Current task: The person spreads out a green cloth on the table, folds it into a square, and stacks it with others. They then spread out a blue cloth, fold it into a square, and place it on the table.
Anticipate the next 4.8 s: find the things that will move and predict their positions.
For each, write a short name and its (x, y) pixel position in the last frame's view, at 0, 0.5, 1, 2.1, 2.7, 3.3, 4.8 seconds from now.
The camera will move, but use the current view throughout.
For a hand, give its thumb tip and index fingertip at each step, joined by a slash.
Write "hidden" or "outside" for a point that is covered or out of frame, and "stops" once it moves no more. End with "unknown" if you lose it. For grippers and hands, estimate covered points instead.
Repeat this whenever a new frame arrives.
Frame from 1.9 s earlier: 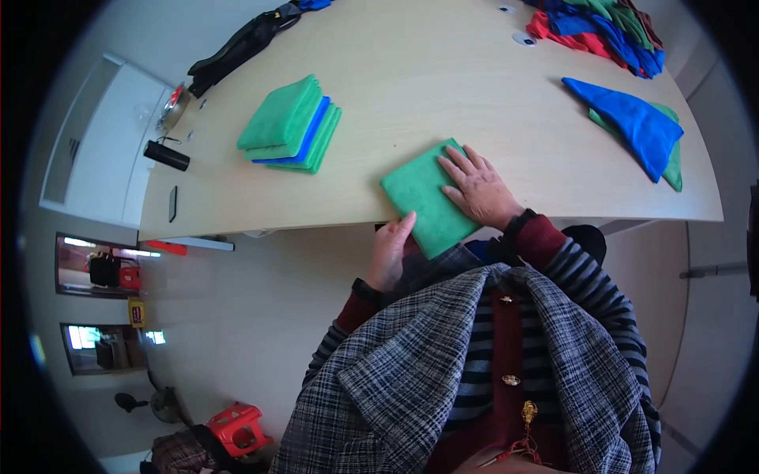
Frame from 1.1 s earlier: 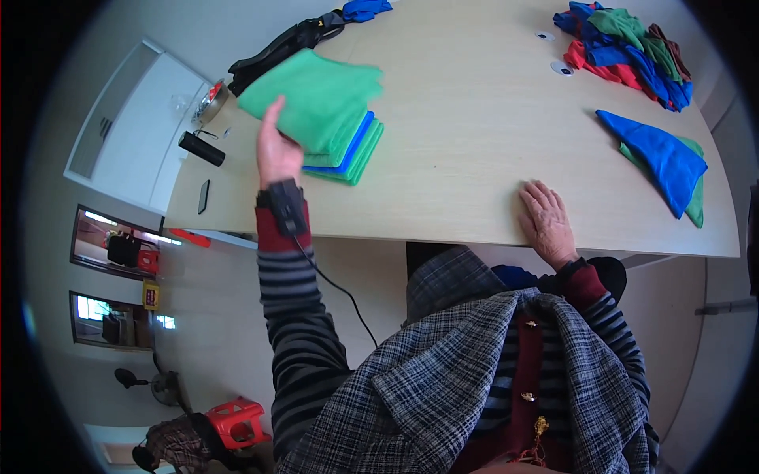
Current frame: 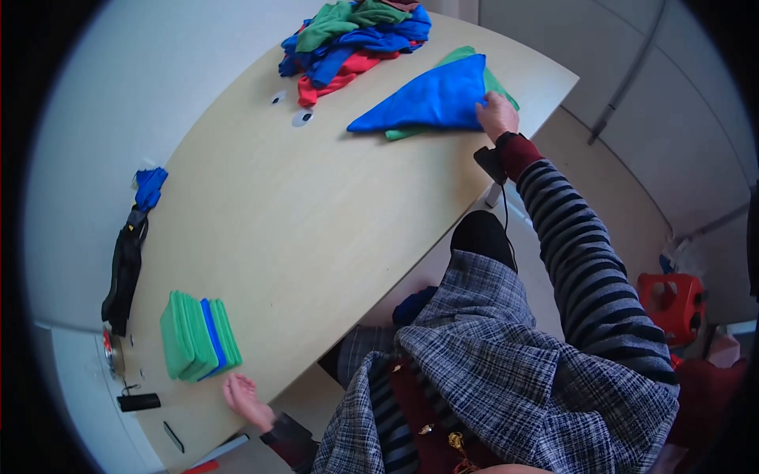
blue cloth: (435, 100) (439, 96) (455, 72) (343, 280) (334, 295) (333, 290) (275, 249)
left hand: (229, 377)/(231, 374) (262, 349)/(266, 352) (262, 349)/(267, 351) (367, 297)/(357, 272) (277, 301)/(278, 299) (250, 339)/(242, 339) (133, 356)/(135, 343)
right hand: (481, 101)/(485, 100) (478, 103)/(483, 105) (363, 84)/(358, 78) (375, 349)/(368, 345) (391, 236)/(387, 223) (408, 193)/(403, 193) (480, 45)/(463, 40)

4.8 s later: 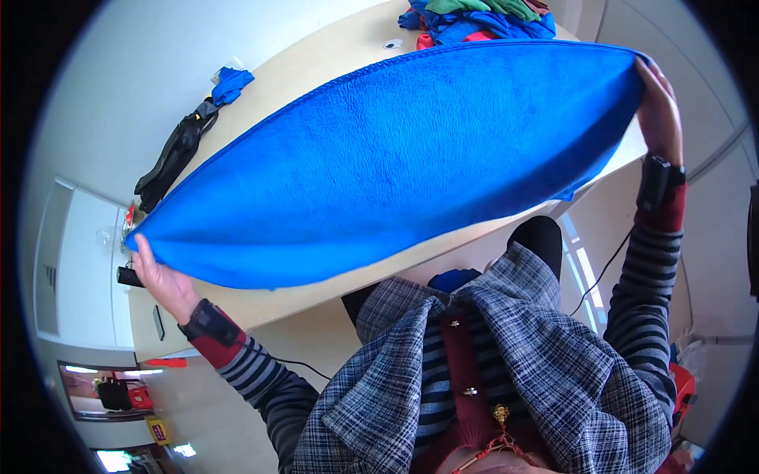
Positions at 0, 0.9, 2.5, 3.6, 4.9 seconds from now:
blue cloth: (385, 160) (352, 250) (390, 240) (363, 71) (317, 166)
left hand: (137, 237)/(146, 224) (285, 167)/(287, 181) (371, 144)/(363, 144) (182, 77)/(191, 79) (173, 82)/(180, 82)
right hand: (639, 65)/(624, 52) (362, 149)/(373, 160) (388, 255)/(382, 242) outside (431, 107)/(410, 112)

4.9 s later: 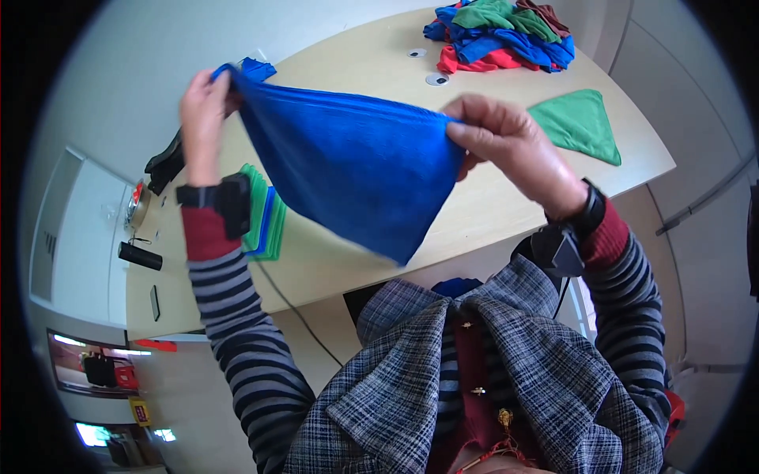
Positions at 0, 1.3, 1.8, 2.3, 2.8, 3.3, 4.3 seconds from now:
blue cloth: (356, 160) (381, 191) (380, 197) (381, 201) (378, 196) (323, 158) (391, 171)
left hand: (229, 72)/(233, 73) (352, 268)/(339, 251) (333, 275)/(334, 267) (334, 282)/(333, 276) (333, 275)/(330, 270) (215, 165)/(210, 162) (323, 251)/(322, 245)
right hand: (447, 128)/(432, 129) (491, 194)/(481, 186) (491, 196)/(481, 194) (490, 201)/(482, 199) (488, 197)/(480, 196) (487, 50)/(472, 53) (493, 196)/(484, 196)

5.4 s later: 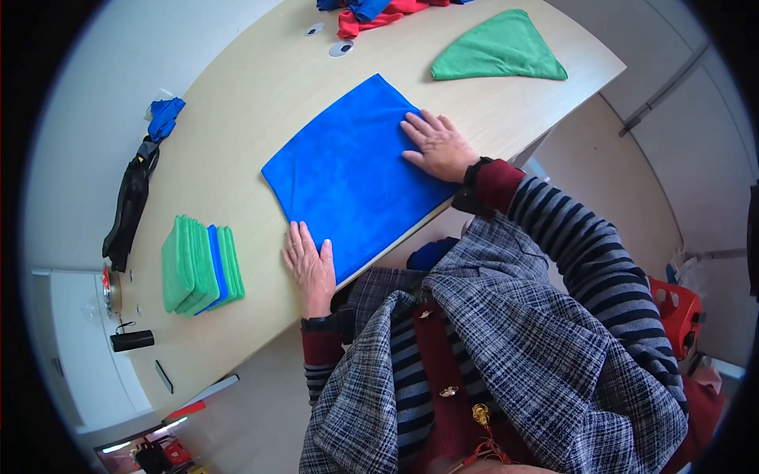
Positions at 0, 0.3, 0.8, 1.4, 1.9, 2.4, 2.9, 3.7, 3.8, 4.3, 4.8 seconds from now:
blue cloth: (356, 175) (356, 179) (357, 178) (363, 174) (356, 173) (368, 177) (370, 162) (376, 170) (377, 167) stops
left hand: (328, 240)/(302, 221) (325, 225)/(298, 204) unknown
right hand: (405, 155)/(404, 122) (369, 152)/(367, 121) (373, 127)/(373, 99) (312, 157)/(309, 133) (359, 106)/(362, 84) (404, 105)/(406, 84) (363, 212)/(354, 182) (437, 162)/(435, 134) (440, 163)/(439, 136) (387, 205)/(378, 171) (417, 189)/(411, 157)

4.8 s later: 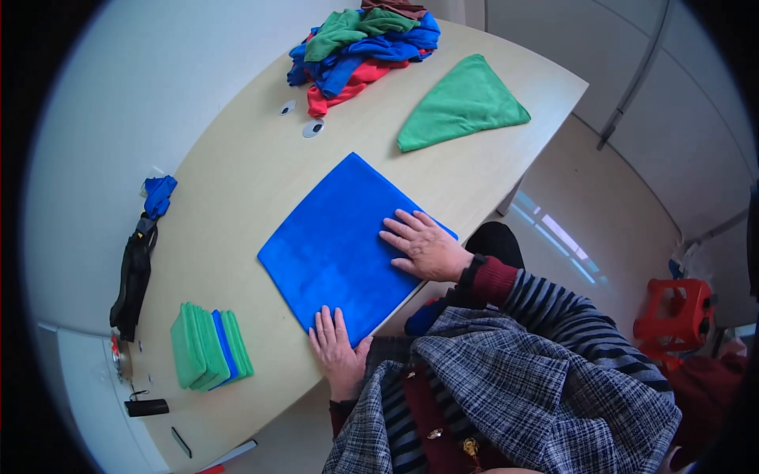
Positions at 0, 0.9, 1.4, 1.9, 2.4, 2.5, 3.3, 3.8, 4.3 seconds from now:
blue cloth: (350, 245) (340, 258) (343, 260) (353, 273) (343, 257) (342, 251) (343, 253) (348, 265) (351, 269)
left hand: (370, 335)/(335, 311) (362, 344)/(336, 322) (361, 349)/(340, 326) (340, 368)/(337, 358) (277, 290)/(275, 289) (278, 276)/(277, 276) (292, 295)/(291, 302) (295, 308)/(293, 315) (299, 310)/(296, 317)
right hand: (394, 264)/(384, 234) (419, 280)/(401, 235) (437, 278)/(406, 243) (452, 264)/(430, 257) (383, 192)/(387, 187) (375, 187)/(381, 179) (399, 203)/(403, 197) (405, 206)/(412, 205) (409, 204)/(417, 202)

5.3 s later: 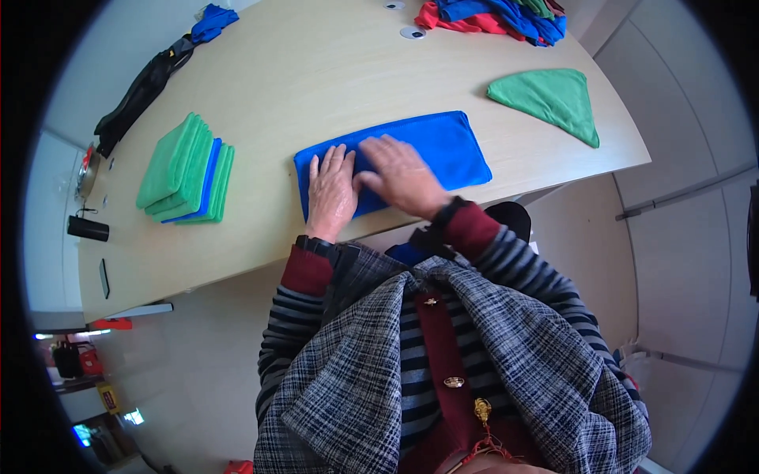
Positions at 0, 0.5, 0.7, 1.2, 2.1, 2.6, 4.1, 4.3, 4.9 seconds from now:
left hand: (353, 176)/(347, 153) (357, 180)/(345, 151) (354, 178)/(341, 149) (381, 191)/(369, 161) (327, 189)/(307, 192) (313, 174)/(319, 170) (427, 146)/(411, 152) (433, 145)/(416, 154) (379, 178)/(373, 150)
right hand: (373, 170)/(376, 140) (437, 140)/(444, 115) (468, 135)/(476, 114) (388, 182)/(386, 151) (431, 157)/(431, 126) unknown

